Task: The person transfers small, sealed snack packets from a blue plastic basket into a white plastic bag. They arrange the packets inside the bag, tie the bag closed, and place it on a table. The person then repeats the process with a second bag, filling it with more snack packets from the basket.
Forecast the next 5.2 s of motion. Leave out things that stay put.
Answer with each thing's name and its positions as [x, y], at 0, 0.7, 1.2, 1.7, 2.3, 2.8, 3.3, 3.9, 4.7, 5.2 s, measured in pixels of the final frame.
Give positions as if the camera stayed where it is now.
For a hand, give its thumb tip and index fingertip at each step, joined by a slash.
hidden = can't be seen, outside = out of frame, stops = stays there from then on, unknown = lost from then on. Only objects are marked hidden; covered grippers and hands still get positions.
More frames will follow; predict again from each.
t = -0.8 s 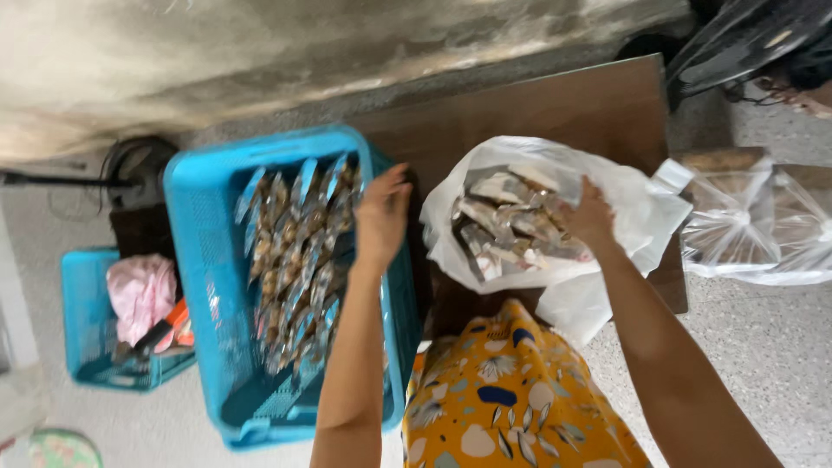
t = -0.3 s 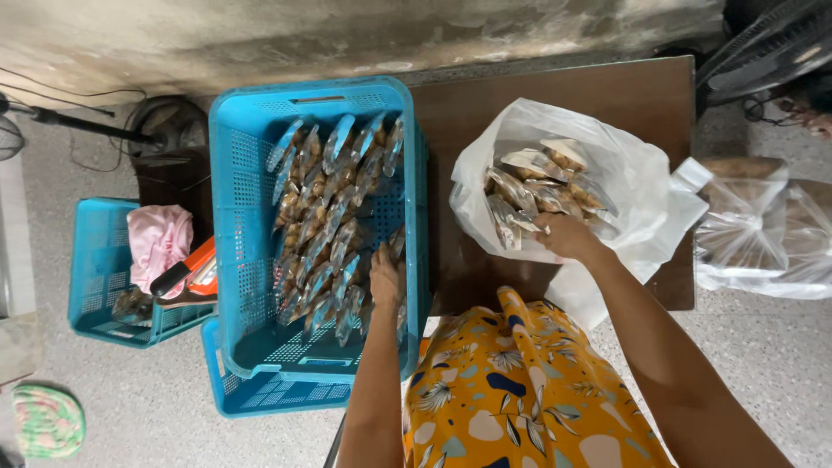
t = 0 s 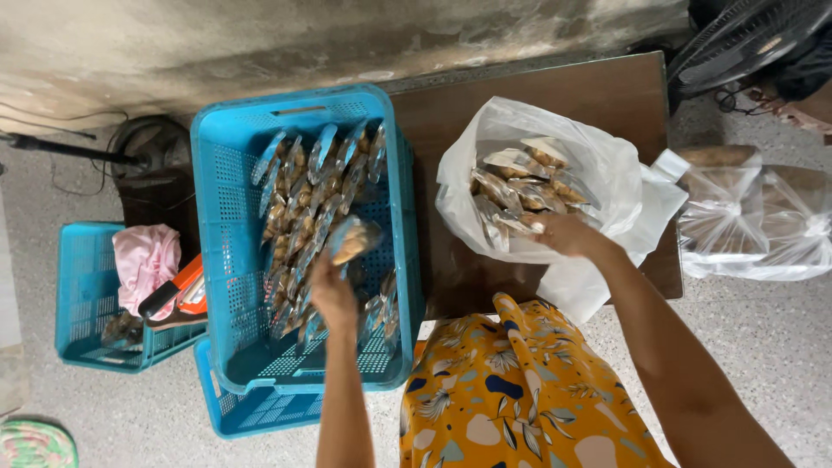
white plastic bag: [536, 182] [536, 182] [533, 196] [535, 202] [542, 202] [549, 201] [549, 201] [549, 201] [539, 199] [549, 206]
clear sealed snack packet: [354, 241] [574, 228] [545, 247] [538, 238] [525, 245] [530, 246] [530, 246] hidden hidden hidden
clear sealed snack packet: hidden hidden hidden hidden hidden hidden [399, 280] [520, 217] [553, 271] [543, 224]
left hand: [329, 264]/[330, 248] [533, 250]/[528, 203] [518, 281]/[519, 268] [526, 292]/[527, 291] [519, 297]/[524, 295] [407, 273]/[395, 260] [394, 282]/[392, 278] [483, 218]/[495, 196] [480, 278]/[479, 267] [489, 284]/[496, 286]
right hand: [528, 237]/[528, 219] [609, 229]/[601, 208] [569, 242]/[569, 233] [561, 242]/[560, 223] [544, 269]/[543, 255] [547, 268]/[551, 250] [553, 250]/[555, 242] [520, 249]/[523, 173] [603, 279]/[591, 258] [582, 239]/[569, 235]

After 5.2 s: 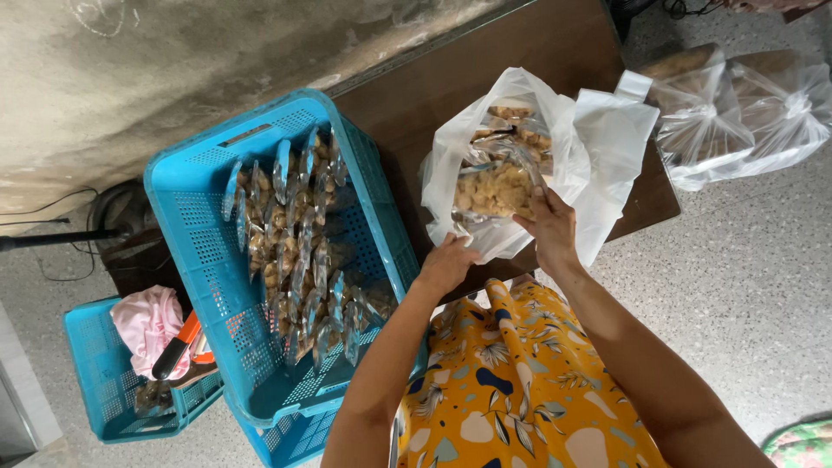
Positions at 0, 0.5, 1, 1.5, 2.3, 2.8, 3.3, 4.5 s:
white plastic bag: [504, 166] [502, 167] [501, 165] [504, 160] [512, 173] [508, 188] [511, 189] [521, 183]
clear sealed snack packet: [497, 187] [513, 224] [482, 226] hidden hidden hidden hidden hidden
left hand: [466, 260]/[475, 259] [465, 258]/[469, 260] [470, 251]/[474, 252] [464, 203]/[421, 159] [424, 176]/[425, 148] [435, 193]/[420, 175] [426, 188]/[430, 186] [441, 216]/[435, 179]
right hand: [537, 191]/[525, 190] [550, 213]/[544, 210] [486, 234]/[482, 210] [549, 169]/[583, 116] [610, 160]/[598, 136] [584, 184]/[597, 150] [608, 161]/[602, 166] [621, 179]/[612, 125]

